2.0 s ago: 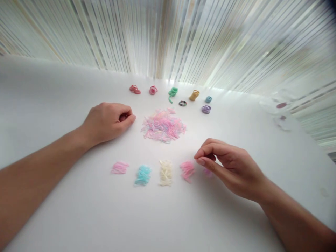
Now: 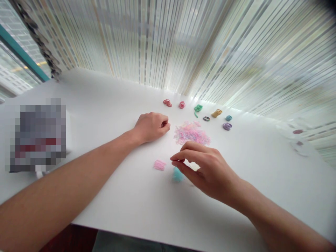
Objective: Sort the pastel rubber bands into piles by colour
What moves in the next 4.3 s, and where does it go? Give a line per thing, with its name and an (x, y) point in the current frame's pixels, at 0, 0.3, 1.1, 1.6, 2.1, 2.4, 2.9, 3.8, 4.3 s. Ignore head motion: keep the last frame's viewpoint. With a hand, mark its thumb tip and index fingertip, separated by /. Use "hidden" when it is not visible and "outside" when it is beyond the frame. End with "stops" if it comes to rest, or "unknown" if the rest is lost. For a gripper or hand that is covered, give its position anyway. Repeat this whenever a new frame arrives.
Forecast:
light blue rubber band: hidden hidden hidden hidden (208, 138) (209, 138) (209, 138) (215, 135) (215, 136)
right hand: (176, 160)/(172, 164) (223, 143)/(220, 145) (222, 139)/(219, 144) (220, 140)/(217, 142) (215, 138)/(208, 134) (213, 140)/(212, 139) (214, 139)/(211, 141) (221, 135)/(218, 138) (220, 136)/(218, 139)

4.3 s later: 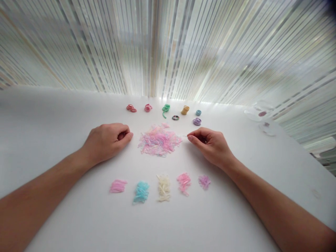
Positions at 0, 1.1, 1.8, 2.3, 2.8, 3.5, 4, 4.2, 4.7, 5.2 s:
light blue rubber band: (185, 137) (155, 187) (138, 205) stops
right hand: (188, 137)/(188, 139) (164, 186)/(158, 191) (149, 207)/(143, 212) (148, 207)/(143, 209) (166, 184)/(161, 187) (205, 129)/(205, 134) (200, 132)/(199, 136) (197, 133)/(195, 137) (183, 135)/(180, 136) (183, 136)/(180, 137)

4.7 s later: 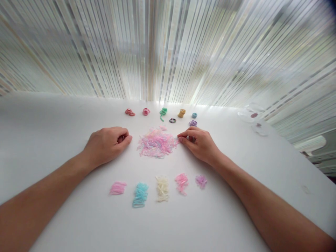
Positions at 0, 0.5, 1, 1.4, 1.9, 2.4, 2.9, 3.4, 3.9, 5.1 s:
light blue rubber band: (176, 139) (176, 139) (181, 138) (184, 144) (182, 151) (180, 153) (182, 152) (159, 175) (142, 193) hidden
right hand: (180, 138)/(177, 138) (180, 138)/(178, 140) (186, 138)/(183, 139) (192, 147)/(188, 148) (188, 152)/(186, 152) (185, 152)/(183, 153) (185, 152)/(185, 154) (165, 172)/(162, 176) (149, 189)/(147, 194) (174, 164)/(170, 164)

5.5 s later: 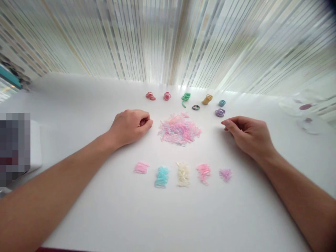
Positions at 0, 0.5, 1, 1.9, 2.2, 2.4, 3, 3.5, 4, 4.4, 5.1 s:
pale yellow rubber band: hidden hidden hidden hidden hidden hidden hidden (193, 125) (194, 125) (201, 120) (204, 118)
right hand: (225, 121)/(225, 127) (219, 124)/(217, 129) (218, 125)/(216, 129) (217, 125)/(214, 130) (211, 122)/(208, 125) (203, 117)/(200, 121) (197, 125)/(195, 127) (197, 126)/(194, 127) (197, 126)/(195, 128) (203, 119)/(209, 124) (204, 118)/(215, 122)

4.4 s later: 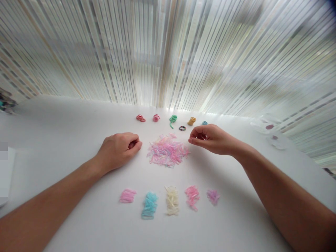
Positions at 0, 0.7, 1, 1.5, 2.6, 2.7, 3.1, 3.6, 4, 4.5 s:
pale yellow rubber band: (187, 141) (190, 140) (190, 143) (189, 197) (171, 222) (172, 222) (174, 219) (173, 216) stops
right hand: (189, 141)/(195, 144) (189, 140)/(200, 143) (190, 143)/(199, 147) (193, 194)/(199, 202) (181, 222)/(180, 228) (181, 224)/(181, 229) (183, 219)/(185, 224) (186, 218)/(193, 229) (201, 186)/(207, 200) (206, 135)/(205, 136)

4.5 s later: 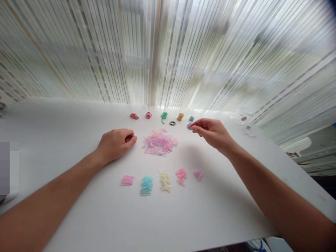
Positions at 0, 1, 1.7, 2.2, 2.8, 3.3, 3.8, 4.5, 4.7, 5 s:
pale yellow rubber band: hidden hidden hidden (177, 137) (176, 135) (168, 160) (165, 186) (165, 189) (166, 189) (164, 192)
right hand: (190, 127)/(190, 129) (176, 140)/(177, 141) (177, 136)/(178, 138) (178, 137)/(177, 137) (177, 136)/(178, 136) (173, 163)/(175, 164) (174, 190)/(175, 196) (173, 192)/(180, 199) (173, 191)/(180, 198) (173, 189)/(178, 201)

